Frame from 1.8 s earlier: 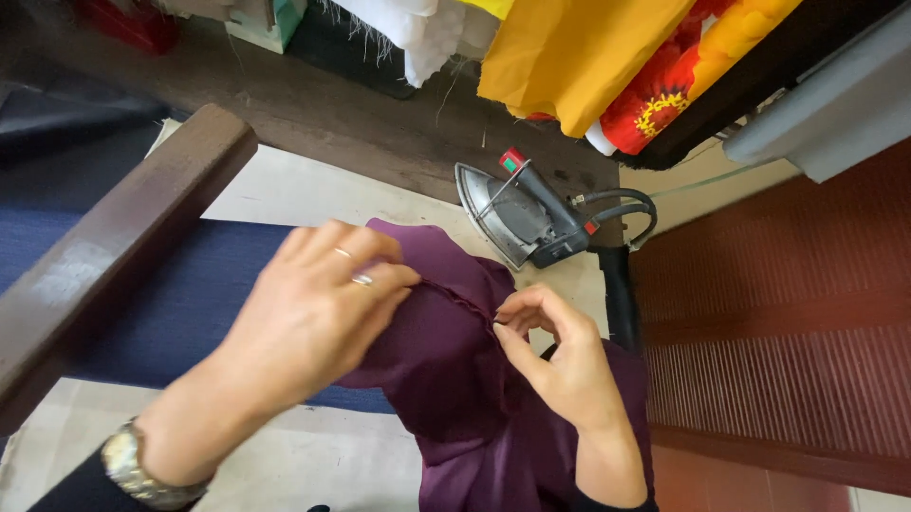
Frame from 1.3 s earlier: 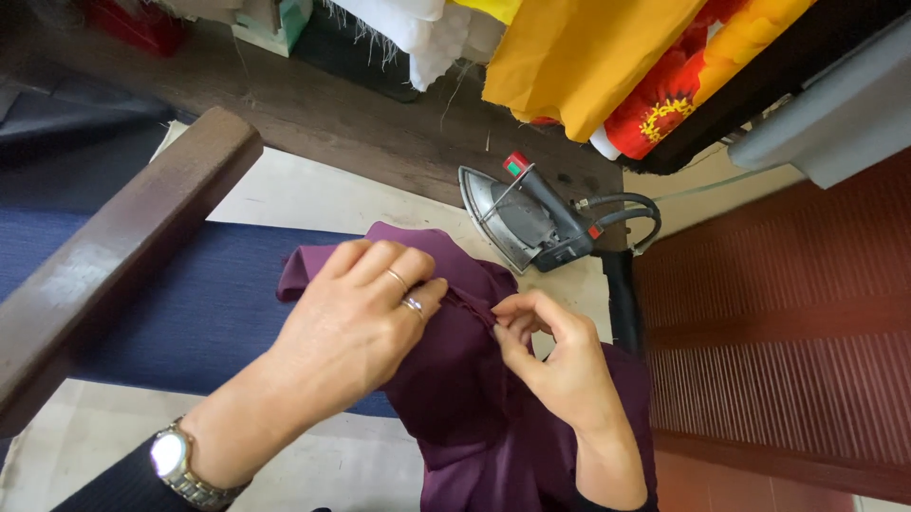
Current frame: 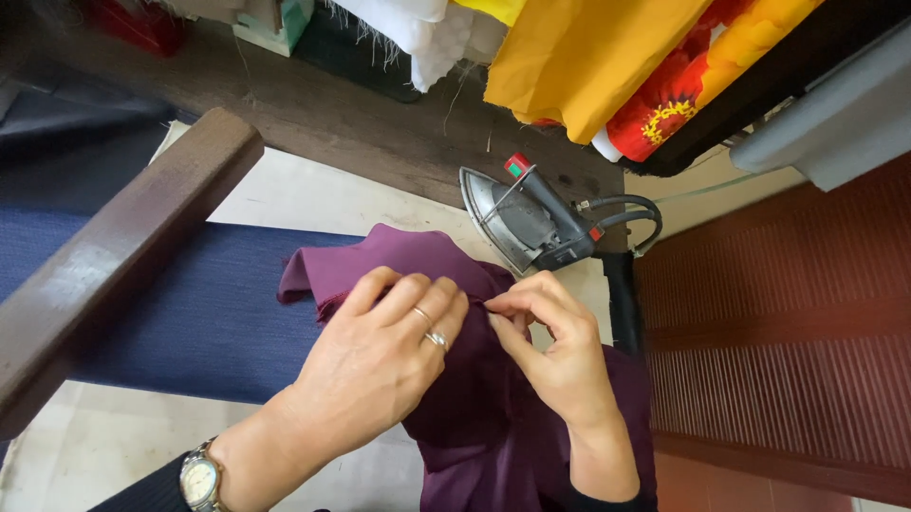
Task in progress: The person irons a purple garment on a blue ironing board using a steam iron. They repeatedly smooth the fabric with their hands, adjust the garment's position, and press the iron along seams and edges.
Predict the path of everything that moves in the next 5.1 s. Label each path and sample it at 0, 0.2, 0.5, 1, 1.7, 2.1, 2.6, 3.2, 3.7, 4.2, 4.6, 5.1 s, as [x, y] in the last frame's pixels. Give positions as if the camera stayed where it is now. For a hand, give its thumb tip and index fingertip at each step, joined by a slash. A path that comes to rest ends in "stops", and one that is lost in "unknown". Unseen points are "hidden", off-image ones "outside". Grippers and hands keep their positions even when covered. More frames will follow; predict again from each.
purple garment: [463, 367] [466, 366] [455, 365] [452, 365] [452, 369] [459, 368] [475, 371] [481, 373] [478, 377] [494, 363] [498, 336] [488, 356]
steam iron: [530, 220] [530, 220] [530, 220] [530, 220] [530, 220] [530, 220] [530, 220] [530, 220] [530, 220] [530, 220] [538, 216] [571, 230]
left hand: [443, 334]/[461, 292] [439, 326]/[446, 279] [401, 281]/[406, 276] [407, 303]/[421, 293] [371, 350]/[396, 303] [408, 353]/[412, 331] [440, 357]/[454, 299] [466, 360]/[476, 296] [453, 361]/[475, 305] [456, 364]/[475, 304] stops
right hand: [492, 315]/[486, 310] [487, 328]/[481, 312] [491, 331]/[476, 307] [491, 329]/[466, 302] [490, 332]/[463, 302] [490, 329]/[463, 302] [490, 332]/[470, 300] [494, 332]/[498, 303] [497, 359]/[512, 357] [575, 277]/[560, 264] [538, 189]/[546, 190] [574, 176]/[576, 205]

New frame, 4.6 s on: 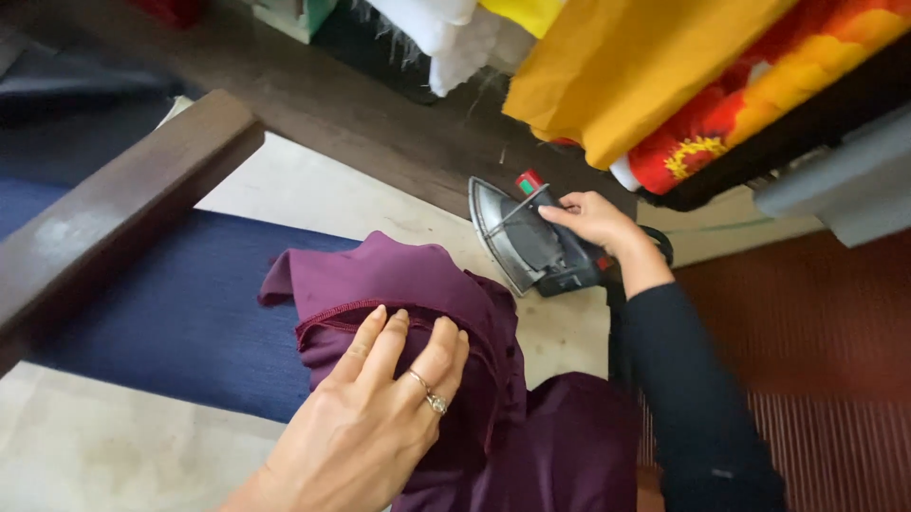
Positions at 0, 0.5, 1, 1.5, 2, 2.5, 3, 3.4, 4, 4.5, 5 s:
purple garment: [473, 377] [469, 384] [467, 393] [457, 392] [447, 390] [436, 387] [424, 387] [429, 382] [440, 383] stops
steam iron: [538, 239] [570, 260] [634, 422] [607, 428] [596, 413] [571, 397] [538, 391] [545, 388] [509, 373] [588, 419] [634, 405]
wooden pressing block: [107, 230] [107, 230] [107, 230] [107, 230] [107, 230] [107, 230] [107, 230] [107, 230] [107, 230] [89, 236] [375, 237]
left hand: [428, 403]/[463, 335] [424, 404]/[455, 334] [414, 407]/[445, 341] [399, 405]/[430, 339] [380, 397]/[393, 338] [329, 389]/[339, 333] [287, 354]/[294, 315] [277, 345]/[273, 345] [139, 281]/[138, 236] [150, 238]/[131, 136] [405, 322]/[509, 240]
right hand: [541, 211]/[550, 213] [580, 204]/[578, 234] [692, 378]/[699, 423] [636, 383]/[685, 433] [624, 349]/[691, 419] [590, 320]/[675, 386] [550, 321]/[651, 367] [560, 316]/[643, 354] [521, 328]/[595, 347] [605, 352]/[689, 417] [647, 334]/[715, 421]

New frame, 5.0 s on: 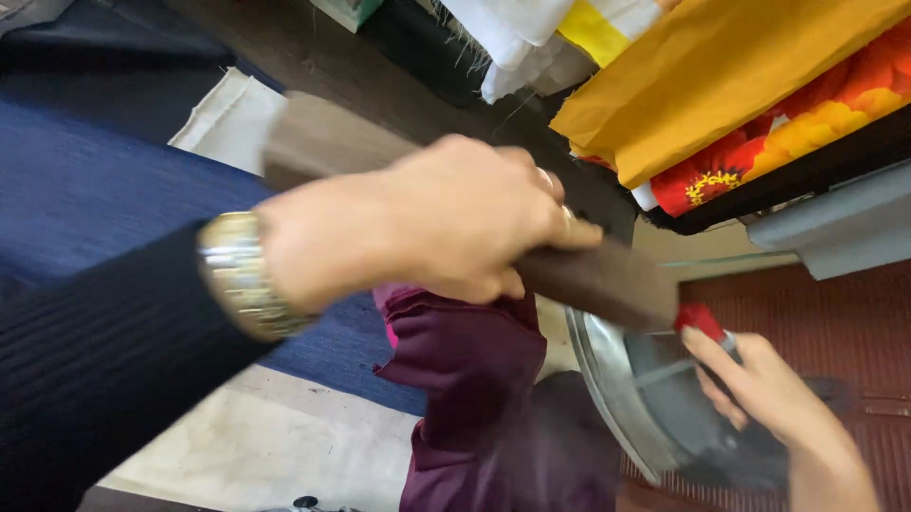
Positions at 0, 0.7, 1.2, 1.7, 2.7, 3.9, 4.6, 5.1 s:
purple garment: [477, 370] [477, 370] [477, 370] [469, 367] [477, 328] [509, 377] [518, 358] [509, 360]
steam iron: [662, 391] [560, 258] [572, 255] [572, 255] [572, 255] [569, 256] [571, 257] [612, 280]
wooden pressing block: [470, 220] [157, 219] stops
left hand: [509, 295]/[603, 234] [222, 231]/[203, 141] [259, 200]/[241, 107] [410, 262]/[405, 249] [531, 407]/[520, 391] [499, 358]/[514, 320] [490, 367]/[504, 318] [481, 367]/[487, 314]
right hand: [681, 330]/[735, 406] [556, 213]/[577, 245] [532, 248]/[508, 248] [517, 263]/[517, 267] [536, 293]/[530, 299] [603, 256]/[611, 250] [577, 228]/[583, 246] [631, 228]/[630, 269]

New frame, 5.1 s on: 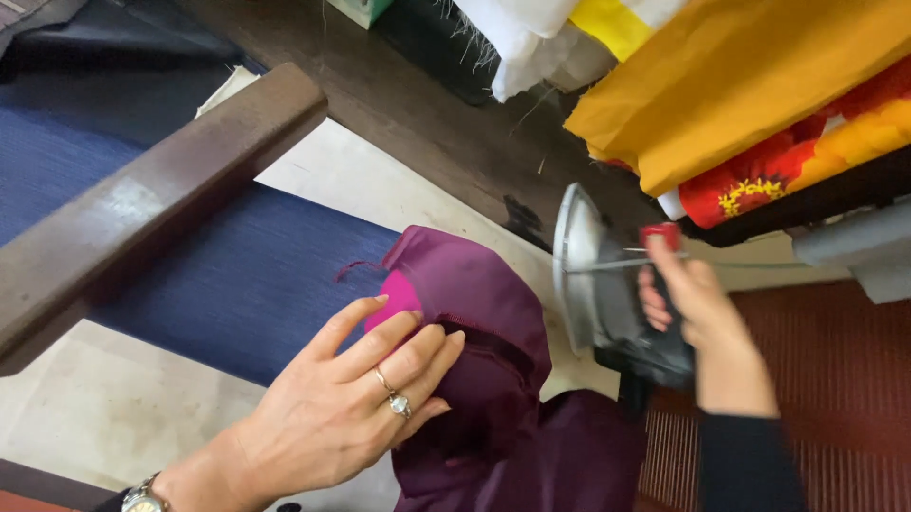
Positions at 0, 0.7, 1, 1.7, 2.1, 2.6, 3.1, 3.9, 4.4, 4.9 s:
purple garment: [484, 391] [441, 442] [441, 442] [441, 442] [441, 442] [441, 442] [441, 442] [549, 419] [489, 411] [488, 399]
steam iron: [626, 296] [585, 395] [550, 392] [687, 448] [627, 288] [574, 251] [593, 261] stops
wooden pressing block: [145, 213] [145, 213] [140, 209] [217, 204] [398, 313] [169, 211] [151, 230] stops
left hand: [452, 397]/[461, 338] [430, 405]/[419, 356] [223, 224]/[179, 138] [259, 262]/[280, 139] [440, 385]/[537, 289] [227, 247]/[239, 139] [379, 223]/[373, 175] [504, 228]/[475, 235] [370, 304]/[341, 272] [417, 386]/[402, 381]
right hand: [650, 239]/[648, 284] [615, 391]/[668, 419] [565, 385]/[581, 384] [735, 377]/[783, 457] [632, 249]/[654, 297] [567, 198]/[586, 234] [581, 314]/[564, 311] [686, 355]/[676, 367] [577, 296]/[566, 274] [529, 421]/[537, 423]

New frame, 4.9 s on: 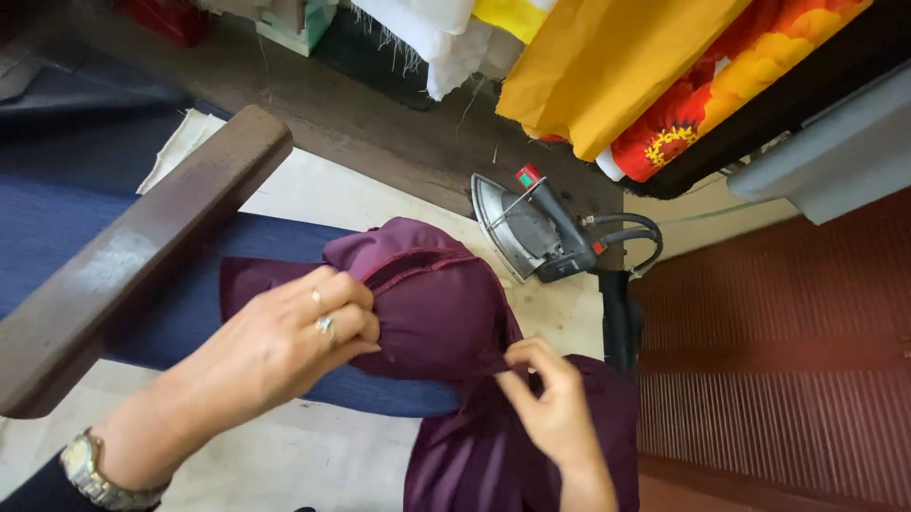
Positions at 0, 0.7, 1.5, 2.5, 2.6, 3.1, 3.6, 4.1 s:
purple garment: [458, 356] [450, 359] [441, 341] [444, 342] [443, 340] [440, 340] [432, 332] [433, 327]
left hand: [381, 341]/[367, 339] [322, 241]/[334, 229] [337, 234]/[308, 203] [353, 356]/[342, 336] [351, 346]/[340, 349] [351, 330]/[329, 341] [404, 216]/[400, 233] [402, 169]/[391, 151]
right hand: [501, 371]/[507, 371] [534, 270]/[508, 264] [492, 241]/[479, 221] [500, 361]/[510, 366] [499, 359]/[511, 367] [530, 307]/[528, 307] [453, 234]/[450, 234] [448, 208]/[447, 199]

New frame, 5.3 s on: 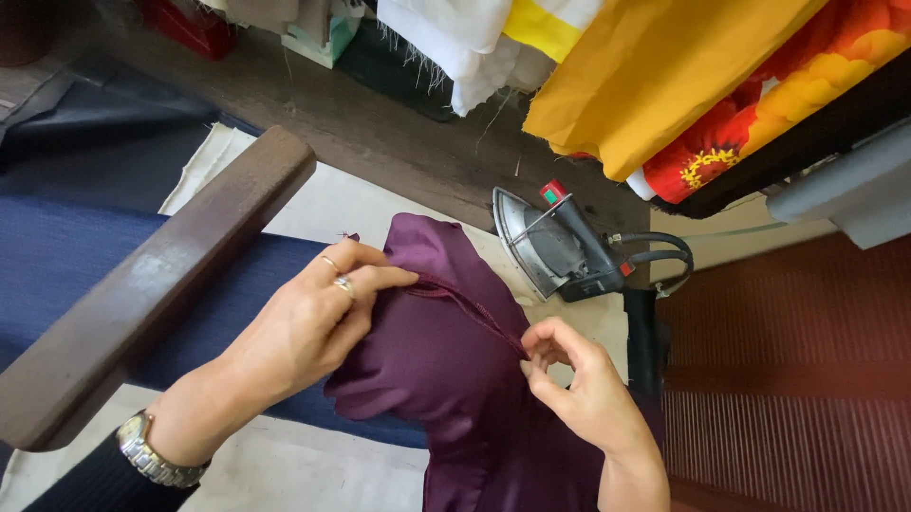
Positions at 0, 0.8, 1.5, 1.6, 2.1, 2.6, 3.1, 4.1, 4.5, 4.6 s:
purple garment: [455, 370] [450, 373] [475, 380] [479, 381] [487, 384] [489, 383] [491, 369] [481, 354] [464, 371] [463, 372]
steam iron: [558, 246] [558, 246] [558, 246] [558, 246] [558, 246] [558, 246] [558, 246] [565, 249] [653, 313] [639, 341]
left hand: [368, 298]/[414, 277] [347, 297]/[363, 292] [433, 326]/[453, 288] [433, 329]/[453, 287] [453, 361]/[473, 300] [454, 363]/[475, 301] [461, 347]/[469, 297] [451, 338]/[452, 290] [406, 318]/[415, 279] [372, 314]/[401, 279]
right hand: [524, 367]/[522, 354] [495, 308]/[504, 323] [531, 302]/[521, 316] [531, 329]/[530, 340] [531, 347]/[540, 354] [524, 328]/[530, 340] [601, 283]/[614, 240] [557, 208]/[576, 235] [685, 261]/[706, 310] [686, 295]/[718, 338]

